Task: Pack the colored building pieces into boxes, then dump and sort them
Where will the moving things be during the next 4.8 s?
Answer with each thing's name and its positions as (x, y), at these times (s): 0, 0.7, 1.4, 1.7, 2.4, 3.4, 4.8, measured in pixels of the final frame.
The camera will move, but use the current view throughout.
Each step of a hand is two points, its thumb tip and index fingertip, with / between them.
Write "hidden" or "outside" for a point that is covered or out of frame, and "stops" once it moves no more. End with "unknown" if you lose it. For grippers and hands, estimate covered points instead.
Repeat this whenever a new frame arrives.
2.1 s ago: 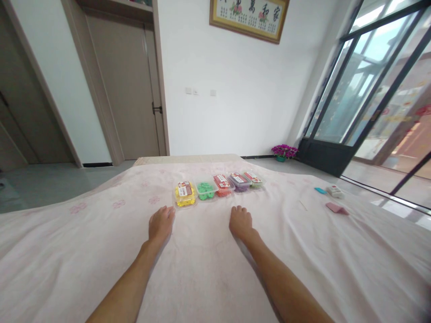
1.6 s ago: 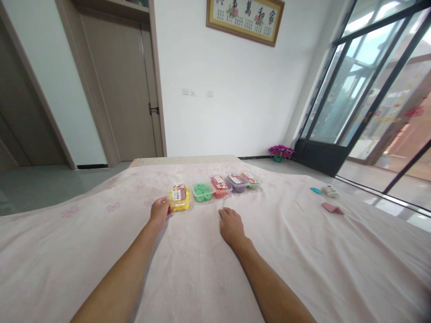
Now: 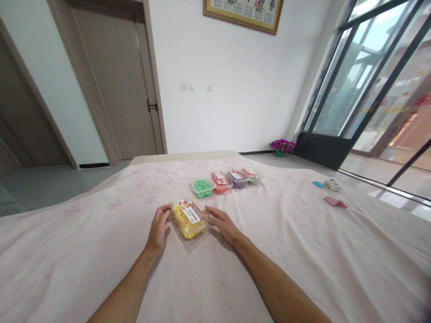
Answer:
clear plastic box for yellow pieces: (190, 224) (197, 231) (192, 230) (193, 227) (194, 221) (193, 222) (200, 230)
clear lid with white and brown label: (191, 213) (199, 218) (193, 218) (193, 215) (195, 211) (195, 212) (197, 208)
yellow snowflake building pieces: (189, 223) (195, 229) (191, 228) (188, 224) (188, 220) (191, 224) (200, 227)
left hand: (170, 210)/(170, 207) (178, 213)/(178, 202) (175, 217)/(174, 206) (176, 217)/(174, 205) (189, 228)/(175, 200) (185, 218)/(177, 200) (187, 216)/(185, 205)
right hand: (208, 218)/(205, 209) (212, 215)/(206, 208) (199, 243)/(194, 229) (192, 246)/(189, 233) (196, 232)/(193, 228) (199, 227)/(197, 230) (211, 212)/(201, 204)

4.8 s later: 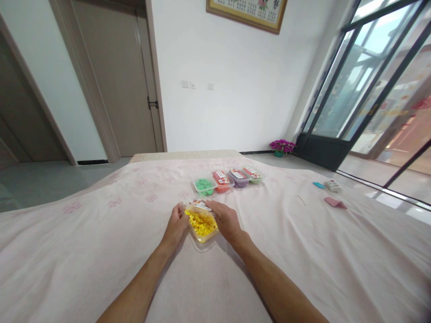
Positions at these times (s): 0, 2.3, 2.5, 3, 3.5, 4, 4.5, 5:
clear plastic box for yellow pieces: (202, 229) (172, 218) (172, 219) (176, 217) (178, 215) (176, 215) (167, 210) (167, 210)
clear lid with white and brown label: (200, 206) (269, 205) (264, 203) stops
yellow snowflake building pieces: (202, 225) (171, 213) (171, 214) (174, 212) (177, 210) (178, 210) (168, 206) (168, 206)
clear plastic box for orange pieces: (222, 185) (222, 185) (222, 185) (221, 184) (226, 207) (211, 223) stops
clear lid with red and white label: (222, 178) (222, 178) (222, 178) (220, 178) (227, 197) (211, 212) (212, 210) (208, 214)
orange interlocking building pieces: (222, 187) (222, 187) (222, 187) (219, 185) (223, 206) (210, 222) (210, 219) (210, 223)
left hand: (190, 214)/(187, 203) (160, 207)/(149, 200) (159, 207)/(147, 202) (164, 207)/(150, 201) (172, 209)/(160, 200) (180, 218)/(178, 202) (195, 224)/(201, 216) (192, 224)/(196, 213)
right hand: (214, 211)/(204, 203) (255, 198)/(252, 188) (230, 196)/(227, 188) (221, 189)/(221, 189) (221, 215)/(222, 217) (225, 195)/(222, 193) (227, 203)/(224, 198) (232, 218)/(223, 211)

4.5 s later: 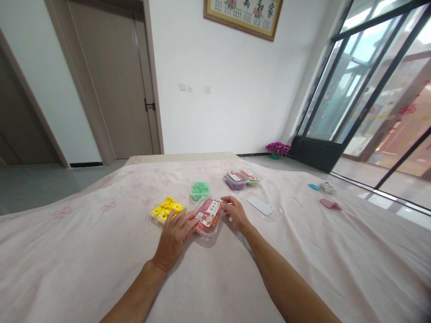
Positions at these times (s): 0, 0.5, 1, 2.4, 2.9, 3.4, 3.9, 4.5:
clear plastic box for orange pieces: (207, 223) (206, 226) (210, 221) (206, 234) (198, 227) (206, 226) (202, 228) (214, 214)
clear lid with red and white label: (209, 213) (205, 217) (210, 214) (231, 211) (228, 206) stops
orange interlocking building pieces: (207, 223) (206, 227) (208, 222) (204, 226) (197, 220) (205, 217) (199, 228) (198, 230)
left hand: (192, 228)/(198, 220) (189, 228)/(192, 216) (190, 226)/(196, 216) (192, 230)/(186, 213) (185, 223)/(183, 210) unknown
right hand: (225, 206)/(221, 201) (230, 221)/(220, 214) (223, 232)/(219, 231) (249, 192)/(247, 192) (213, 214)/(212, 205) (219, 215)/(219, 200) (201, 237)/(201, 212) (216, 219)/(212, 203)

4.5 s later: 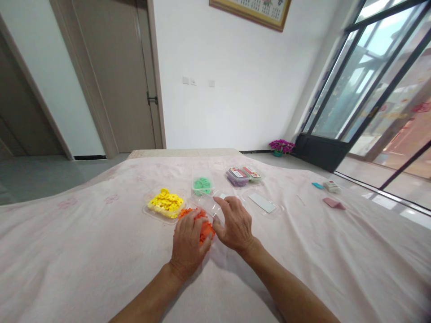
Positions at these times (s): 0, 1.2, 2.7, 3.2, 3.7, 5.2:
clear plastic box for yellow pieces: (165, 207) (165, 207) hidden (166, 198) (180, 198) (166, 199)
yellow snowflake building pieces: (166, 203) (166, 203) hidden (167, 195) (183, 198) (202, 236)
clear plastic box for orange pieces: (217, 210) (238, 214) stops
left hand: (206, 232)/(206, 219) (194, 233)/(194, 209) unknown
right hand: (218, 215)/(215, 198) (249, 201)/(243, 199) (247, 201)/(243, 197) (247, 201)/(242, 198) (247, 200)/(243, 198) (235, 203)/(239, 194)

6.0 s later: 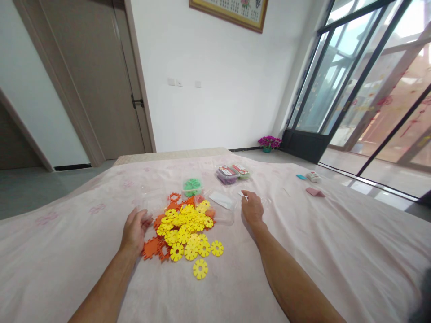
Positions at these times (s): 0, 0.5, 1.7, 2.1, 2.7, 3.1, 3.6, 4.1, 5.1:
clear plastic box for yellow pieces: (154, 203) (155, 206) hidden (181, 210) (182, 214) (180, 212) (177, 213) (165, 222) (130, 220)
clear lid with white and brown label: (251, 197) (251, 192) (181, 199) (177, 200) (178, 207) (179, 205) (177, 204) (165, 212) (175, 230)
right hand: (244, 198)/(242, 192) (254, 198)/(251, 198) (199, 194)/(197, 187) (198, 192)/(194, 189) (202, 184)/(202, 188) (206, 184)/(206, 190) (197, 194)/(199, 182) (170, 215)/(173, 197) (212, 185)/(208, 181)

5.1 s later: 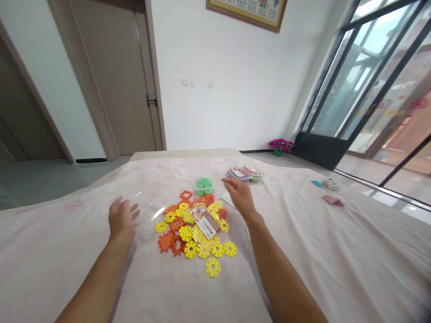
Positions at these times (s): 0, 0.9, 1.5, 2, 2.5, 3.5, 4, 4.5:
clear plastic box for yellow pieces: (147, 214) (153, 217) (158, 226) (173, 245) (180, 247) (182, 230) (184, 223) (194, 237)
clear lid with red and white label: (230, 200) (234, 203) (242, 185) (179, 218) (183, 223) (202, 206) (205, 205) (196, 220)
left hand: (131, 202)/(124, 197) (139, 205)/(137, 205) (149, 204)/(147, 200) (167, 201)/(172, 196) (180, 209)/(182, 200) (176, 201)/(175, 197) (177, 201)/(176, 194) (185, 203)/(187, 199)
right hand: (227, 185)/(223, 181) (249, 201)/(249, 204) (253, 188)/(254, 187) (203, 207)/(197, 212) (201, 209)/(191, 205) (218, 193)/(221, 179) (216, 190)/(217, 179) (206, 199)/(205, 191)

